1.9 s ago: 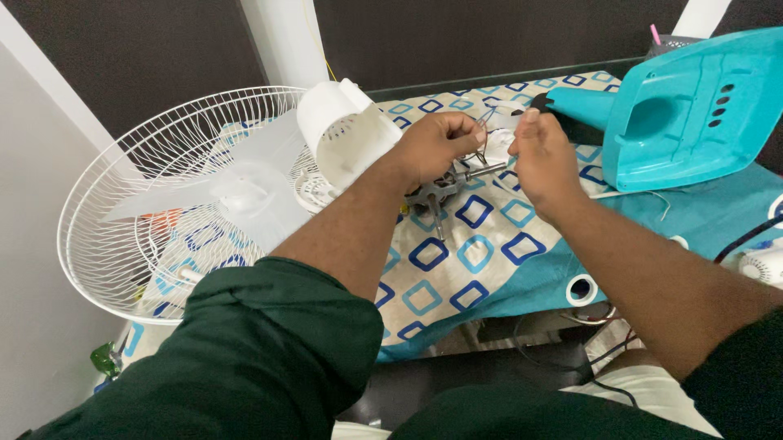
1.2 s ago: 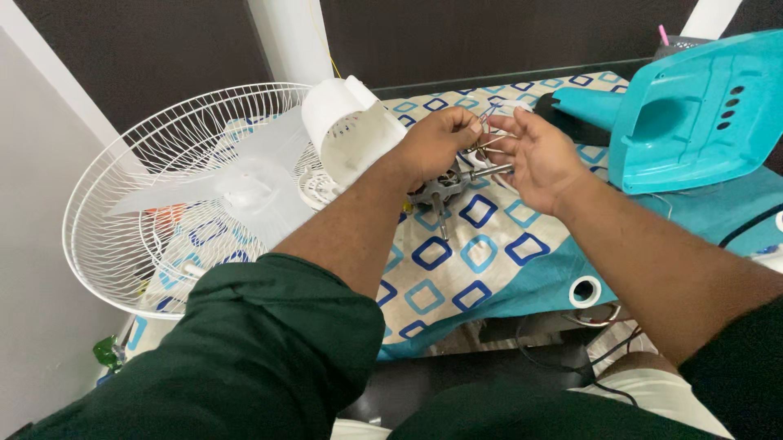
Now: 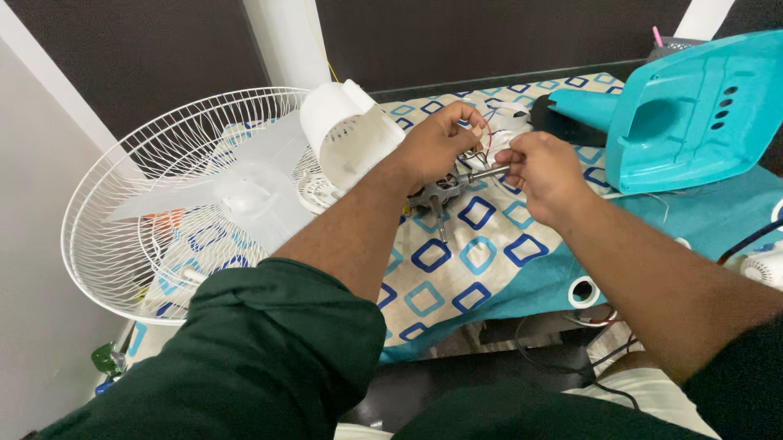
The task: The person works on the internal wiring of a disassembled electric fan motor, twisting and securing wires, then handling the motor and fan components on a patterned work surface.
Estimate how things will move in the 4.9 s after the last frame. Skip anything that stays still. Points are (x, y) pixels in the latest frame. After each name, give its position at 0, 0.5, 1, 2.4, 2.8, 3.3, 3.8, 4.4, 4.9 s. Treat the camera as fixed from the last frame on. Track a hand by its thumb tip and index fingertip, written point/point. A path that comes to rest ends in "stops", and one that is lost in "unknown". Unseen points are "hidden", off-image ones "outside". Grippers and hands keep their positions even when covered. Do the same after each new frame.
left hand: (482, 133)/(482, 133) (474, 143)/(485, 140) (480, 144)/(488, 142) (487, 142)/(483, 154) (485, 144)/(479, 158) (488, 145)/(481, 156) (488, 145)/(481, 158) (486, 145)/(483, 156) (491, 144)/(486, 154)
right hand: (516, 143)/(510, 144) (490, 158)/(487, 156) (487, 151)/(486, 149) (495, 144)/(494, 135) (497, 145)/(496, 132) (498, 146)/(500, 144) (497, 135)/(506, 163) (498, 142)/(497, 149) (500, 135)/(497, 148)

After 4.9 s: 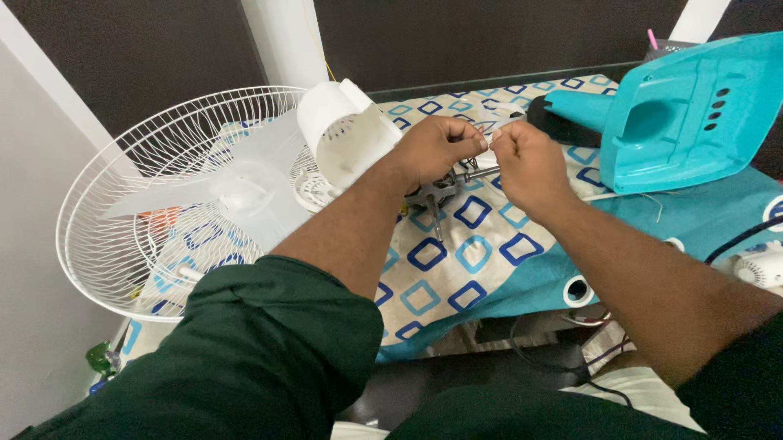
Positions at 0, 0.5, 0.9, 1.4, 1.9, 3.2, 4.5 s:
left hand: (486, 144)/(482, 154) (486, 145)/(480, 156) (486, 146)/(481, 155) (481, 158)/(479, 161) stops
right hand: (495, 135)/(493, 148) (512, 124)/(505, 145) (491, 143)/(488, 143) (494, 145)/(491, 158) (496, 125)/(492, 165) (512, 115)/(506, 163) (482, 131)/(500, 164)

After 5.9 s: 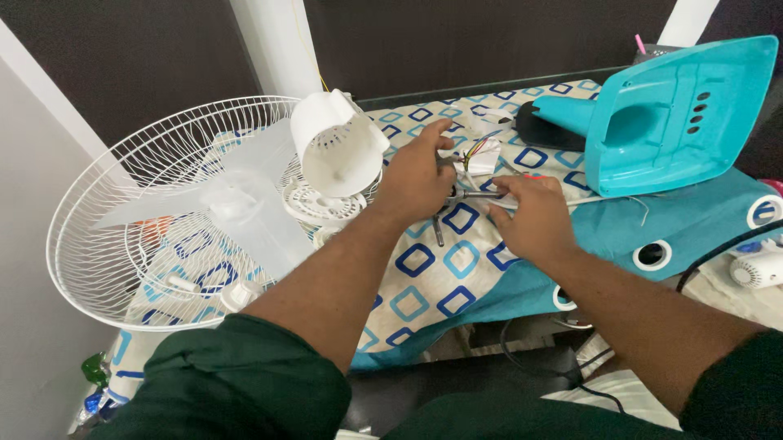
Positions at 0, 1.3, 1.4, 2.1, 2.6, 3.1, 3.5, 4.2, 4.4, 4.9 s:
bunch of thin coloured motor wires: (469, 154) (485, 139) (486, 142) stops
white power cord: (502, 203) (525, 170) (529, 171) (535, 170) (537, 167) (535, 170) stops
grey metal fan motor: (443, 196) (438, 168) stops
left hand: (445, 171)/(444, 122) (478, 151)/(465, 140) (491, 153)/(490, 162) (500, 144)/(518, 149) (509, 145)/(524, 150) (504, 140)/(517, 151) (506, 147)/(517, 153) (499, 146)/(510, 155) stops
right hand: (492, 212)/(497, 186) (527, 181)/(525, 176) (529, 182)/(526, 178) (540, 180)/(535, 179) (533, 172)/(537, 172) (532, 175)/(536, 174) (533, 176)/(537, 176) (525, 177)/(532, 173) (527, 179)/(532, 177) (524, 171)/(531, 170)

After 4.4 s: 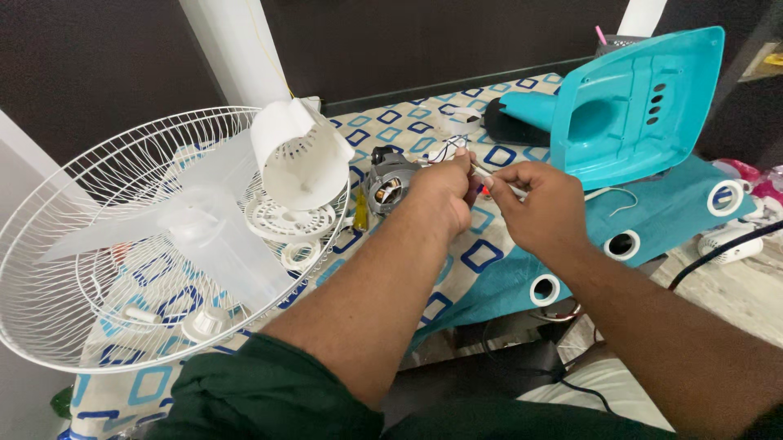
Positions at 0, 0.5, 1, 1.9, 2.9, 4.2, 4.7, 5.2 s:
left hand: (465, 149)/(473, 155) (466, 147)/(474, 152) (465, 150)/(478, 157) (469, 151)/(480, 154) (449, 180)/(445, 141) (450, 159)/(468, 140) (452, 160)/(469, 152) (457, 146)/(462, 160)
right hand: (491, 181)/(496, 179) (487, 174)/(494, 172) (484, 177)/(492, 178) (478, 168)/(485, 173) (477, 170)/(489, 173) (480, 183)/(475, 171) (476, 180)/(473, 167) (475, 174)/(478, 163)

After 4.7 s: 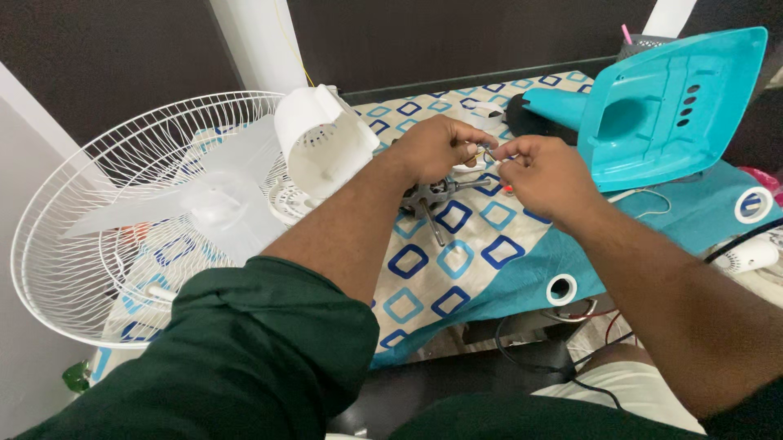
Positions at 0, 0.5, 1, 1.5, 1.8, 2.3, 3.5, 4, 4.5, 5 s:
left hand: (476, 152)/(494, 144) (483, 138)/(486, 153) (489, 142)/(480, 167) (484, 147)/(478, 165) (483, 147)/(477, 167) (476, 130)/(477, 138) (471, 154)/(473, 168) (475, 152)/(478, 163) (467, 147)/(471, 150) (478, 155)/(476, 149)
right hand: (501, 172)/(498, 160) (500, 167)/(503, 156) (496, 165)/(502, 152) (492, 165)/(498, 174) (485, 160)/(494, 169) stops

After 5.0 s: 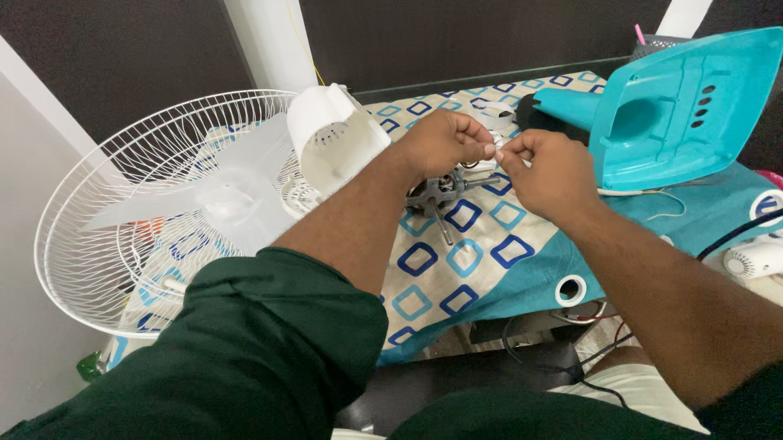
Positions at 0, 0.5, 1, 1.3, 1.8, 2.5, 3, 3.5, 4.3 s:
left hand: (491, 153)/(489, 148) (486, 152)/(488, 144) (487, 160)/(490, 149) (489, 159)/(489, 152) (488, 154)/(488, 156) (488, 161)/(486, 163) (485, 164)/(484, 167) (486, 151)/(486, 158) (488, 150)/(486, 160)

